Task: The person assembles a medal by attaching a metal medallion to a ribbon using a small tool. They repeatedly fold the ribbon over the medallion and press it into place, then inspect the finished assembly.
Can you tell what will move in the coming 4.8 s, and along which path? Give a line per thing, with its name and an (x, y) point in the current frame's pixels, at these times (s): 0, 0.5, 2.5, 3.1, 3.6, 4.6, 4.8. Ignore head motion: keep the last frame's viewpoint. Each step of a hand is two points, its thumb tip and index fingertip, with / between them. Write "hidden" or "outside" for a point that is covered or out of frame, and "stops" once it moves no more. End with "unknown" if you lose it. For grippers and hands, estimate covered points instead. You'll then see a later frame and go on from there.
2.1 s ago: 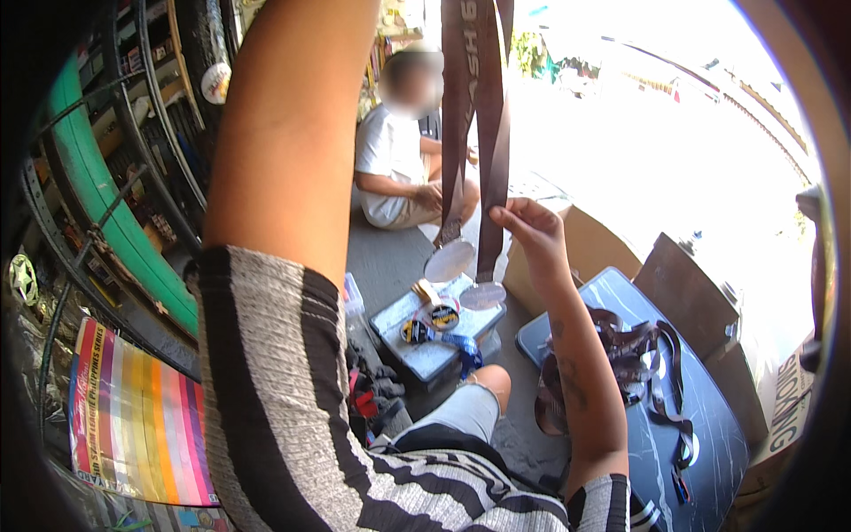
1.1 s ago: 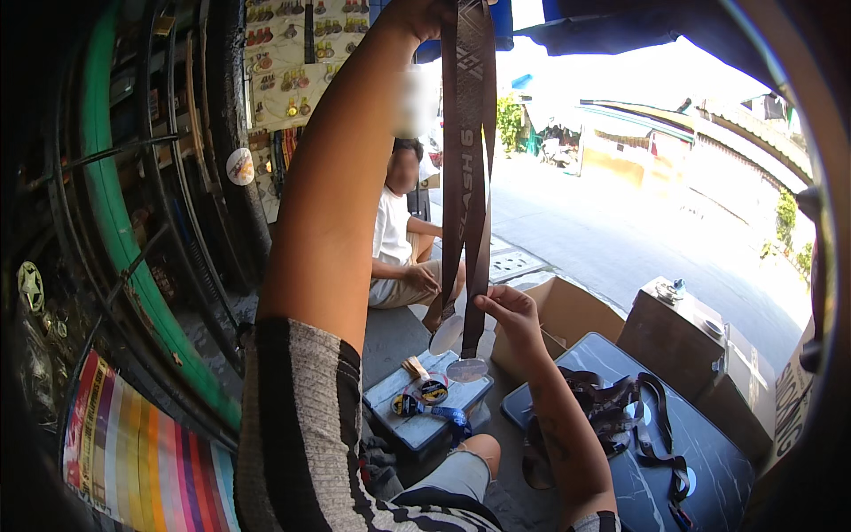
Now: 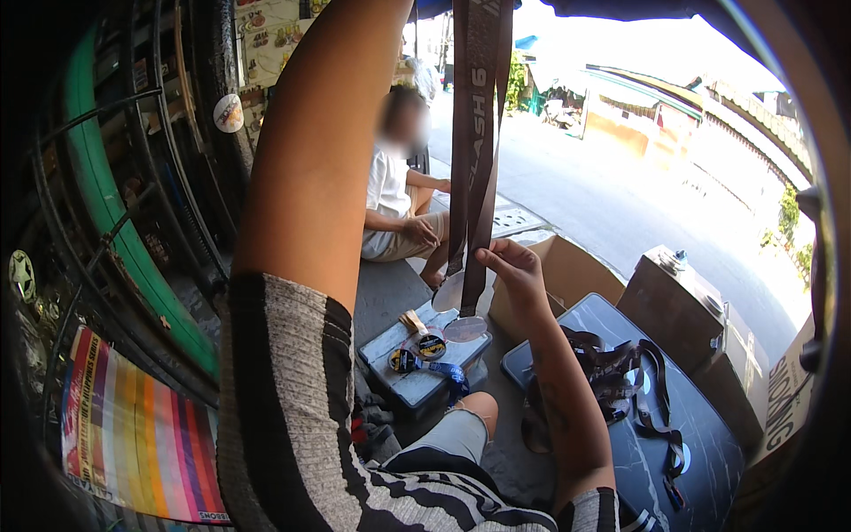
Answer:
medal with brown ribbon: (451, 286) (448, 286) hidden (541, 416) (668, 516) (574, 469) (571, 479)
medal with brown ribbon: (477, 246) (475, 246) hidden hidden (646, 299) (590, 369) (590, 369)
right hand: (478, 253)/(479, 253) (477, 254)/(479, 251) (452, 383)/(480, 347) (558, 417)/(555, 398) (671, 528)/(686, 518) (561, 498)/(597, 487) (671, 513)/(688, 494)

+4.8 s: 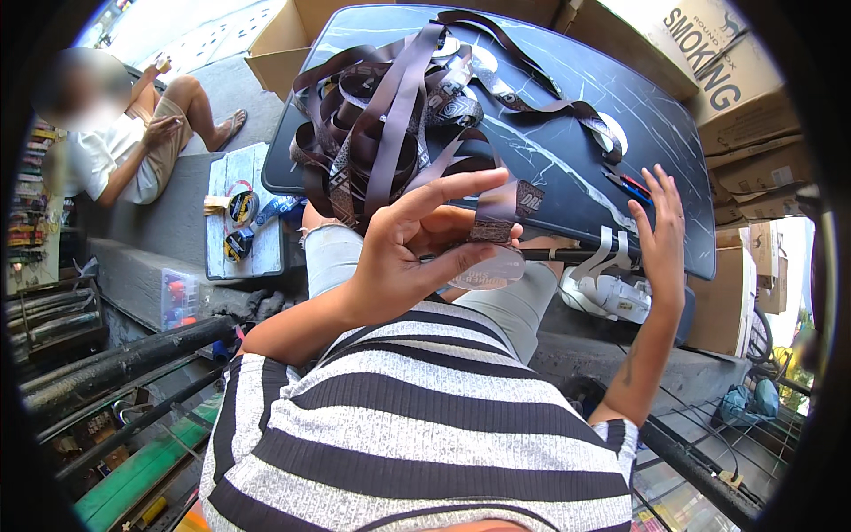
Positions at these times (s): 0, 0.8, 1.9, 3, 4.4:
medal with brown ribbon: (489, 246) (493, 263) (501, 276) (498, 275) (499, 284)
blue and red thread snips: (630, 189) (564, 291) (560, 287) (557, 298) (553, 309)
left hand: (487, 259)/(501, 177) (471, 255)/(473, 228) (480, 270)/(483, 245) (493, 277)/(520, 237) (491, 300)/(530, 245)
right hand: (642, 200)/(647, 174) (579, 280)/(543, 304) (577, 276)/(551, 314) (578, 291)/(558, 326) (573, 293)/(558, 338)

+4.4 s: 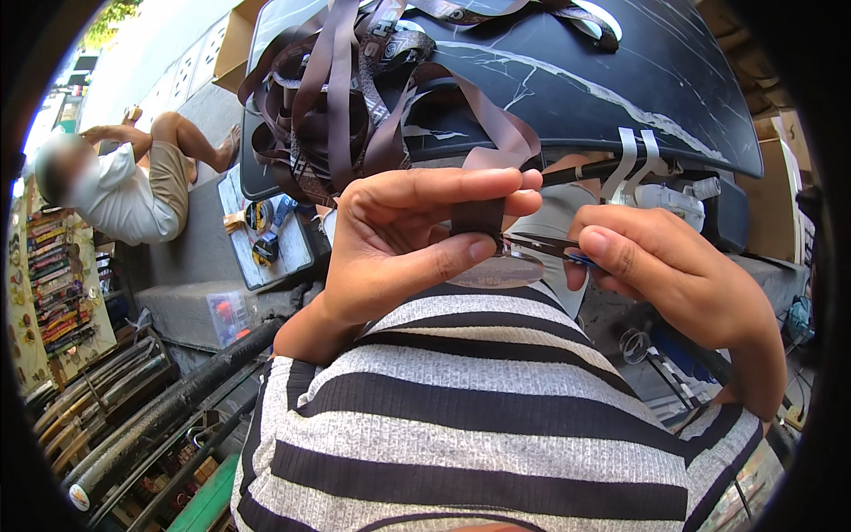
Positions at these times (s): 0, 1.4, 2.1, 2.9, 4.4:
medal with brown ribbon: (484, 233) (486, 251) (490, 254) (489, 248) (483, 270)
blue and red thread snips: (564, 251) (567, 264) (567, 264) (563, 235) (581, 254)
left hand: (483, 254)/(511, 174) (490, 276)/(526, 208) (494, 279)/(531, 213) (489, 256)/(531, 208) (493, 288)/(528, 199)
right hand: (587, 225)/(588, 281) (587, 249)/(583, 290) (584, 253)/(585, 291) (577, 238)/(608, 249) (571, 273)/(580, 217)

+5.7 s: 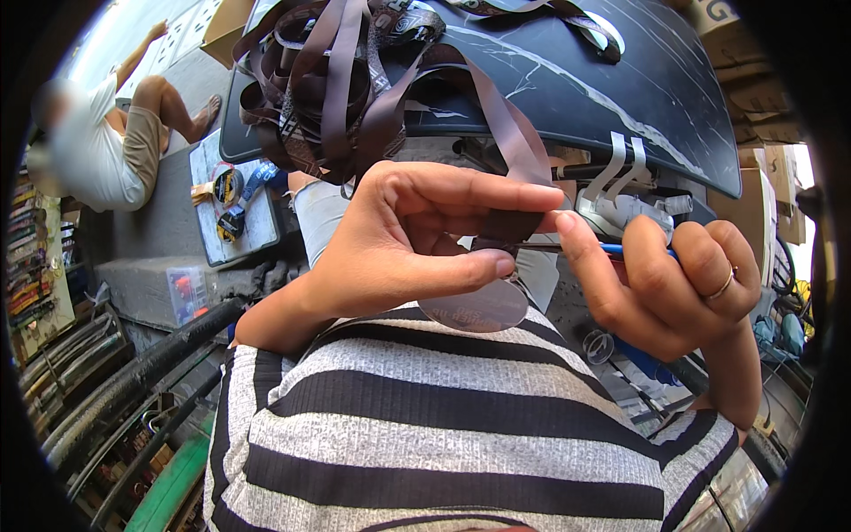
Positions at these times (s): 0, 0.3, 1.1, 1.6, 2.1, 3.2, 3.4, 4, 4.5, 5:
medal with brown ribbon: (495, 247) (491, 242) (502, 177) (494, 181) (496, 195) (507, 214) (508, 216) (508, 226) (505, 226) (511, 231)
blue and red thread snips: (592, 247) (566, 243) (603, 210) (575, 196) (570, 201) (591, 217) (592, 218) (592, 228) stops
left hand: (505, 272)/(547, 190) (478, 261)/(510, 183) (511, 226)/(547, 135) (494, 205)/(532, 134) (487, 216)/(542, 137) (502, 235)/(559, 166) (505, 239)/(558, 168) (502, 249)/(561, 182) (501, 245)/(559, 177) (498, 254)/(554, 186)
right hand: (585, 234)/(569, 232) (588, 233)/(562, 229) (578, 233)/(602, 173) (560, 201)/(572, 178) (568, 211)/(581, 180) (571, 218)/(570, 207) (573, 222)/(572, 206) (578, 236)/(577, 213) (582, 233)/(582, 216) (574, 239)/(573, 226)

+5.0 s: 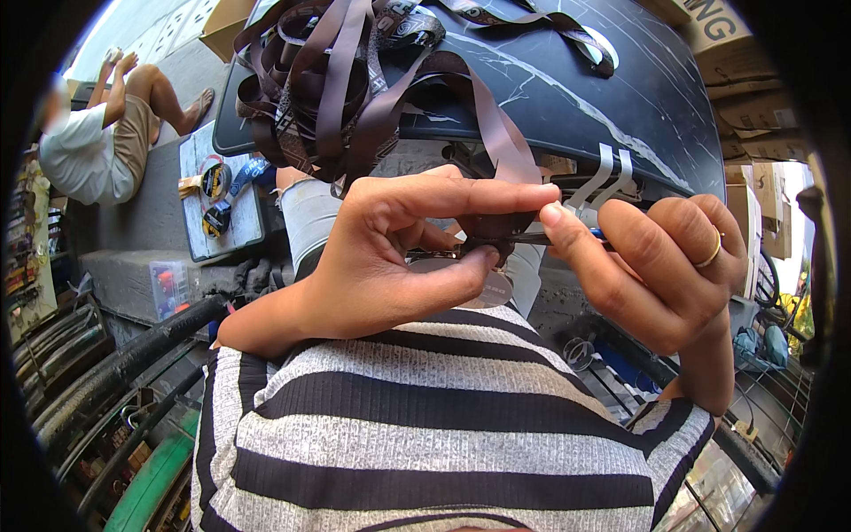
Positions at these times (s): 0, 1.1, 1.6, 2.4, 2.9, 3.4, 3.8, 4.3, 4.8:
medal with brown ribbon: (493, 234) (496, 239) (496, 243) (503, 251) (505, 253) (474, 241) (469, 211) (477, 207) (471, 201)
blue and red thread snips: (572, 238) (569, 243) (570, 244) (578, 246) (577, 249) (540, 234) (551, 210) (542, 252) (564, 199)
left hand: (480, 256)/(536, 193) (491, 259)/(548, 201) (486, 261)/(546, 210) (494, 271)/(552, 213) (485, 279)/(544, 214) (471, 268)/(525, 205) (453, 245)/(494, 174) (462, 248)/(506, 166) (460, 234)/(510, 154)
right hand: (553, 244)/(553, 231) (551, 245)/(551, 237) (551, 248)/(553, 244) (562, 254)/(555, 242) (560, 256)/(553, 249) (553, 249)/(548, 250) (559, 230)/(548, 213) (548, 230)/(534, 238) (563, 203)/(548, 209)

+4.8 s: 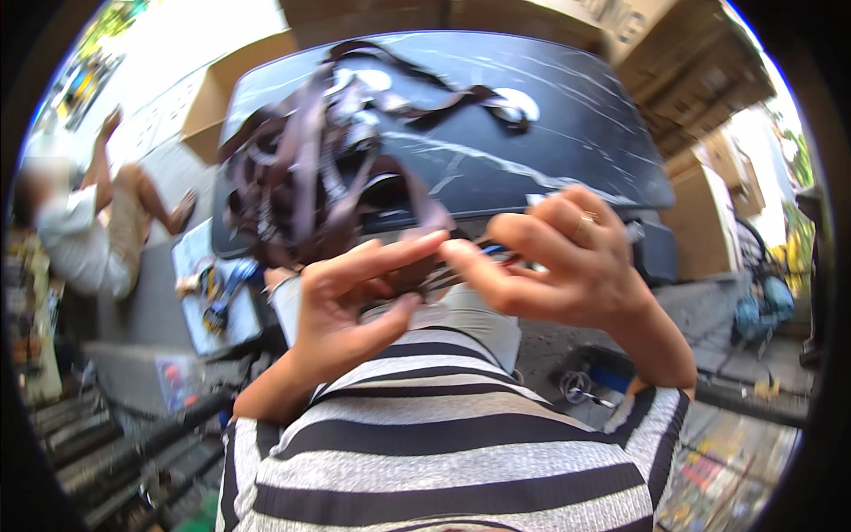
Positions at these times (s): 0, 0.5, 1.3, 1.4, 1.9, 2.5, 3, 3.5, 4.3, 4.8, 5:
medal with brown ribbon: (410, 277) (411, 288) (423, 292) (423, 292) (425, 293) (424, 291) (427, 296) (422, 295) (427, 218) (435, 189) (427, 182)
blue and red thread snips: (476, 257) (472, 268) (475, 271) (474, 271) (479, 274) (474, 272) (480, 276) (472, 275) (483, 259) (461, 248) (455, 241)
left hand: (409, 303)/(430, 234) (412, 312)/(435, 242) (413, 315)/(446, 252) (414, 314)/(447, 251) (417, 318)/(450, 251) (419, 312)/(451, 249) (423, 319)/(455, 256) (421, 316)/(453, 254) (415, 225)/(434, 180) (429, 188)/(439, 150) (428, 183)/(434, 145)
right hand: (480, 260)/(460, 269) (453, 278)/(453, 279) (459, 275)/(464, 285) (461, 274)/(465, 285) (462, 277)/(460, 285) (462, 271)/(464, 281) (461, 279)/(465, 286) (458, 277)/(458, 283) (447, 244)/(437, 216) (450, 223)/(440, 200) (447, 217)/(434, 188)

